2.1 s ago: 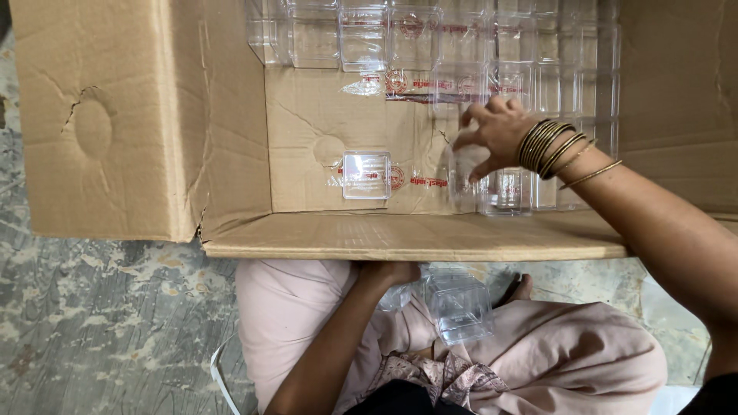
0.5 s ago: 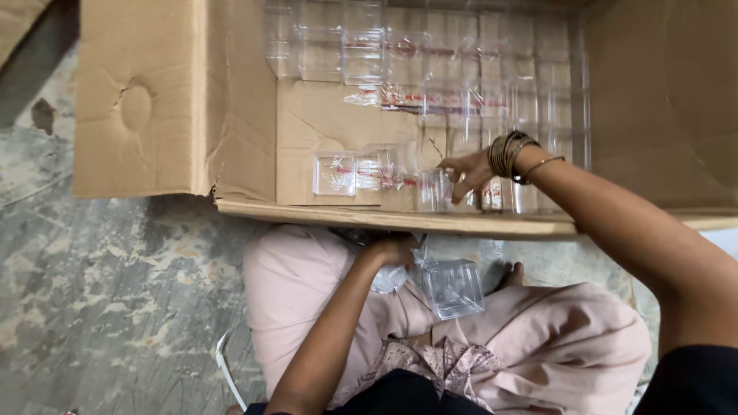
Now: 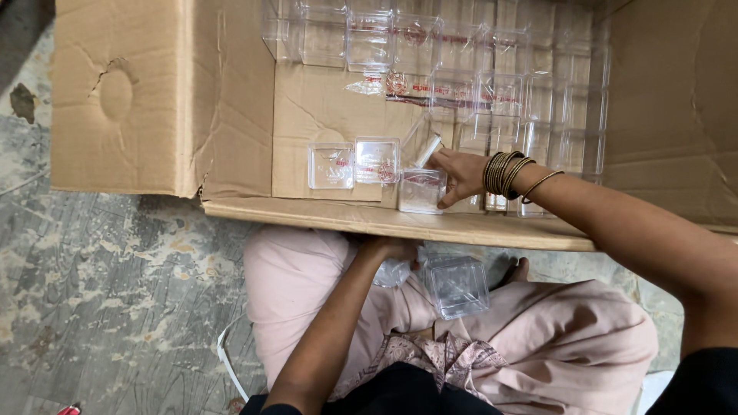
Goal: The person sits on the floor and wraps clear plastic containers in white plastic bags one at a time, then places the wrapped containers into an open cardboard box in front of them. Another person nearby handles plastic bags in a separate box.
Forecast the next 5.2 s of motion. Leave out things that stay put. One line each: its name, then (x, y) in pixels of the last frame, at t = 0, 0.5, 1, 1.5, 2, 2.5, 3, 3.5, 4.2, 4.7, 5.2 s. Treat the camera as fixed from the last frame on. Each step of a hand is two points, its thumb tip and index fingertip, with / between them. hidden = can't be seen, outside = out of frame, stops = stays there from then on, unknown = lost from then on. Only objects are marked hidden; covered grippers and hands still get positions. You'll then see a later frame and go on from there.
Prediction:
bunch of white plastic bags: (392, 272) (386, 272) (390, 277) (392, 277) (390, 273) (385, 312) (443, 395) outside outside (444, 360) (433, 316)
clear plastic container: (423, 184) (528, 212) (481, 300) stops
clear plastic container: (502, 101) (502, 101) (502, 101) (499, 111) (544, 215) (519, 327) (561, 381) (561, 381) (561, 381) (537, 387) (508, 357)
white plastic bag: hidden hidden hidden hidden hidden hidden hidden hidden outside outside (520, 389)
left hand: (424, 272)/(431, 251) (421, 278)/(425, 274) (423, 277)/(424, 277) (425, 268)/(442, 253) (427, 270)/(430, 268) (409, 261)/(419, 260) (448, 347)/(450, 325) (480, 382)/(476, 361) (474, 401)/(489, 390) (479, 341)/(489, 307) (481, 280)/(466, 290)
right hand: (431, 213)/(418, 160) (544, 239)/(529, 168) (524, 307)/(518, 275) (492, 151)/(484, 101) (565, 236)/(587, 164) (521, 357)/(552, 330) (491, 412)/(508, 393) (512, 390)/(509, 381) (588, 413)/(590, 400) (534, 349)/(546, 318) (516, 312)/(508, 300)

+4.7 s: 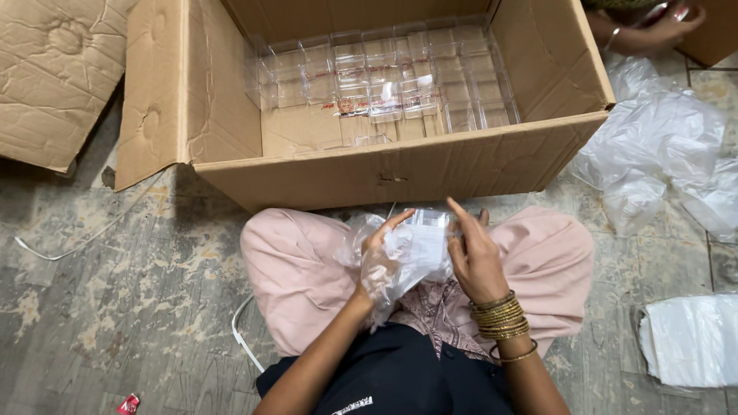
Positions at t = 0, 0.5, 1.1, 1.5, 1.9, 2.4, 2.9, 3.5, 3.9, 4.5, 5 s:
bunch of white plastic bags: (386, 265) (387, 249) (408, 269) (377, 266) (375, 265) (390, 262) (395, 276) (394, 272) (400, 276) (387, 304) (386, 286)
clear plastic container: (427, 236) (420, 237) (511, 267) (658, 150) (629, 152) (629, 152) (629, 152) (629, 152) (629, 152) hidden hidden
white plastic bag: (417, 246) (415, 242) (515, 266) (659, 149) (629, 152) (629, 152) (629, 152) (629, 152) (629, 152) hidden hidden
white plastic bag: hidden hidden hidden hidden hidden hidden hidden hidden hidden (433, 267) (419, 248)
left hand: (411, 245)/(410, 214) (415, 209)/(411, 224) (421, 237)/(429, 249) (379, 231)/(387, 236) (371, 222)/(393, 222) (390, 231)/(395, 225) (400, 232)/(398, 228) (404, 236)/(401, 234) (406, 238)/(403, 236) (412, 268)/(418, 256) (414, 239)/(409, 204)
right hand: (454, 239)/(449, 206) (447, 225)/(435, 215) (562, 229)/(556, 231) (667, 179)/(672, 176) (617, 171)/(618, 167) (419, 229)/(419, 232) (423, 239)/(422, 239) (420, 241)/(419, 238) (424, 241)/(423, 237) (459, 269)/(462, 248) (439, 256)/(448, 239)

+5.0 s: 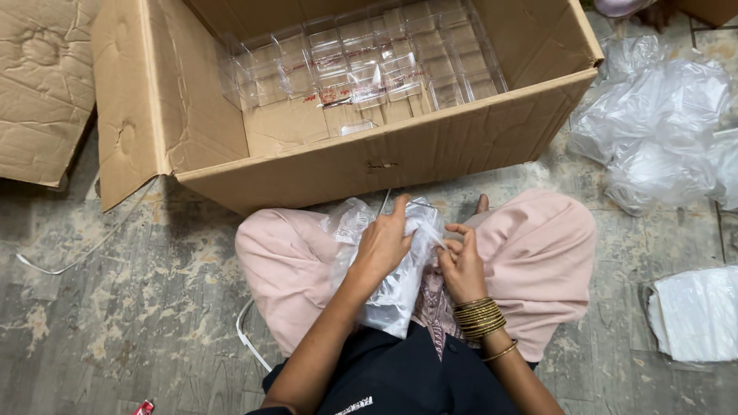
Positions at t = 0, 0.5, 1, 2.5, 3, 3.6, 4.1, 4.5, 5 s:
bunch of white plastic bags: (386, 282) (385, 290) (411, 270) (408, 254) (407, 259) (405, 269) (405, 269) (394, 261) (389, 258)
clear plastic container: (422, 221) (415, 238) (519, 274) hidden hidden hidden hidden hidden hidden
white plastic bag: (417, 242) (412, 249) (514, 274) (658, 170) stops
white plastic bag: hidden hidden hidden hidden hidden hidden (424, 256) (424, 246) (410, 236)
left hand: (413, 231)/(405, 195) (399, 220)/(399, 222) (428, 235)/(434, 234) (408, 230)/(407, 229) (411, 234)/(407, 231) (407, 243)/(412, 244) (411, 247)/(413, 241) (410, 243)/(411, 223) (397, 228)/(386, 203)
right hand: (441, 247)/(449, 228) (439, 236)/(427, 224) (527, 239)/(516, 238) (429, 242)/(438, 221) (432, 233)/(431, 231) (447, 232)/(443, 235) (449, 251)/(444, 254) (452, 248)/(452, 226) (434, 237)/(433, 220)

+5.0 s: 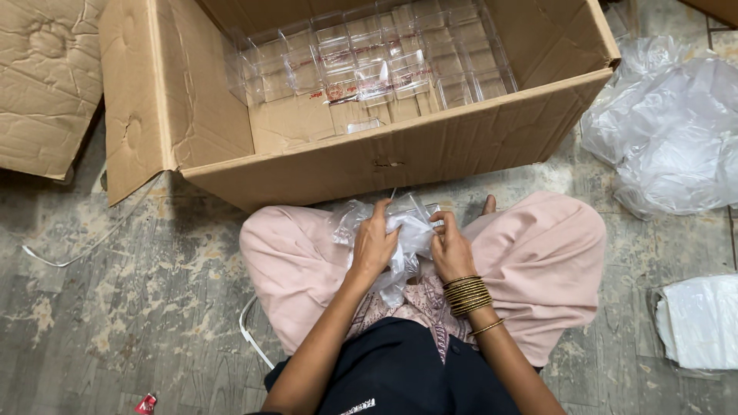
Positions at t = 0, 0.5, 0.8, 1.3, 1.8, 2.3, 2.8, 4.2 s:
bunch of white plastic bags: (390, 256) (384, 259) (372, 268) (364, 268) (370, 270) (386, 267) (384, 254) (379, 286)
clear plastic container: (420, 225) (404, 234) (391, 239) (387, 236) (394, 257) (673, 159) (696, 151) (696, 151)
white plastic bag: (412, 234) (398, 240) (389, 245) (385, 241) (391, 263) (671, 159) (687, 155) (687, 155)
left hand: (399, 226)/(388, 199) (382, 218)/(382, 205) (377, 228)/(380, 209) (373, 213)/(372, 215) (380, 228)/(380, 226) (394, 239)/(404, 221) (383, 215)/(398, 214) (415, 243)/(419, 239)
right hand: (436, 235)/(436, 217) (417, 243)/(417, 212) (415, 243)/(405, 202) (407, 240)/(402, 211) (406, 250)/(400, 242) (702, 173)/(695, 179) (682, 153)/(710, 145) (459, 215)/(452, 213)

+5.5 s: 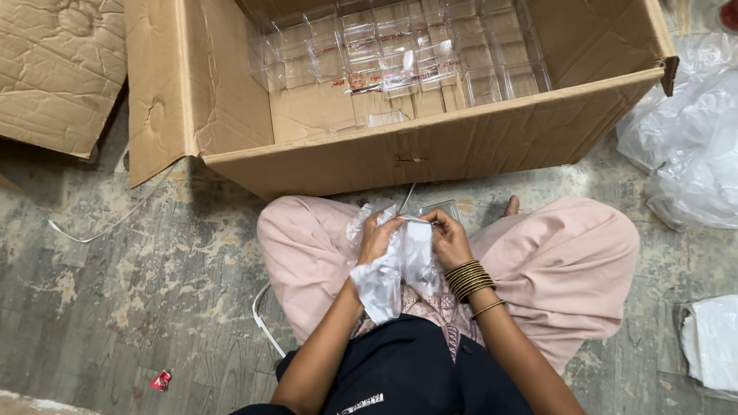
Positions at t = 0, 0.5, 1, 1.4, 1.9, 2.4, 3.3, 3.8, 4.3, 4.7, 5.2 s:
bunch of white plastic bags: (377, 271) (383, 283) (393, 267) (400, 255) (408, 247) (406, 253) (395, 279) (399, 249) (371, 248) (374, 262) (379, 272)
clear plastic container: (441, 214) (441, 214) (441, 214) (441, 214) (441, 214) (441, 214) (441, 214) (435, 224) (406, 218) (406, 240) (406, 238)
white plastic bag with container: (417, 248) (440, 249) outside (727, 143) (727, 143) (727, 143) (727, 143) hidden hidden hidden hidden
white plastic bag: hidden hidden hidden hidden hidden hidden (454, 243) (430, 231) (403, 224) (404, 244) (401, 237)
left hand: (402, 215)/(405, 213) (419, 237)/(419, 228) (410, 235)/(425, 216) (421, 222)/(423, 211) (420, 215)/(419, 219) (420, 219)/(420, 219) (422, 235)/(427, 227) (428, 218)/(426, 191) (402, 196)/(405, 202) (405, 208)/(409, 212) (412, 231)/(415, 236)
right hand: (418, 222)/(412, 212) (476, 234)/(472, 235) outside (533, 198)/(530, 180) (450, 227)/(456, 198) (439, 229)/(434, 227) (472, 212)/(461, 209) (444, 217)/(452, 209) (420, 210)/(415, 181) (422, 209)/(412, 201) (436, 229)/(432, 232)

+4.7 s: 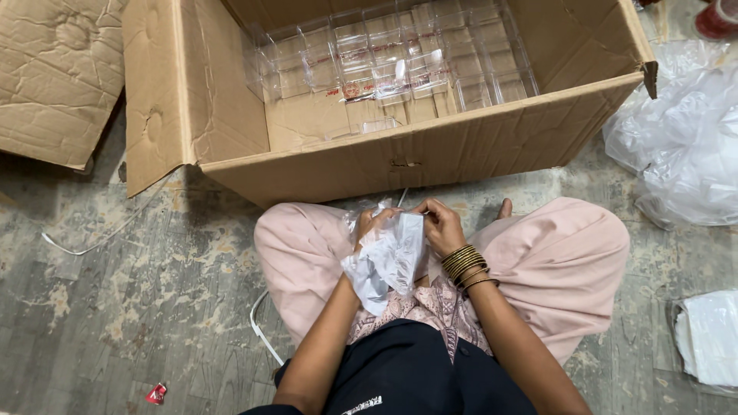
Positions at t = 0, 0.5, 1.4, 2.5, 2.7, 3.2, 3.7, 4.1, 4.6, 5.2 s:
bunch of white plastic bags: (371, 267) (376, 277) (378, 279) (441, 236) (444, 251) (417, 250) (403, 242) (405, 239) (413, 247) (405, 235)
clear plastic container: (404, 244) (402, 242) (700, 200) hidden hidden hidden hidden hidden hidden hidden
white plastic bag: (401, 248) (398, 241) (699, 200) hidden hidden hidden hidden hidden hidden hidden
clear plastic container: hidden hidden hidden (411, 83) (415, 97) (445, 70) (466, 236) (457, 228) stops
clear plastic container: hidden hidden hidden hidden hidden hidden (442, 77) (442, 77) (447, 95) (481, 232)
left hand: (401, 212)/(406, 216) (409, 235)/(413, 240) (395, 250)/(406, 247) (451, 209)/(452, 197) (463, 207)/(463, 191) (459, 211)/(459, 192) (443, 223)/(448, 209) (444, 224)/(447, 217) (450, 215)/(450, 202) (445, 225)/(448, 217)
right hand: (419, 213)/(408, 204) (433, 232)/(429, 235) (737, 225)/outside (401, 111)/(393, 71) (421, 123)/(403, 84) (455, 89)/(455, 35) (473, 264)/(473, 228) (467, 129)/(463, 138) (458, 122)/(447, 75) (507, 259)/(490, 223)

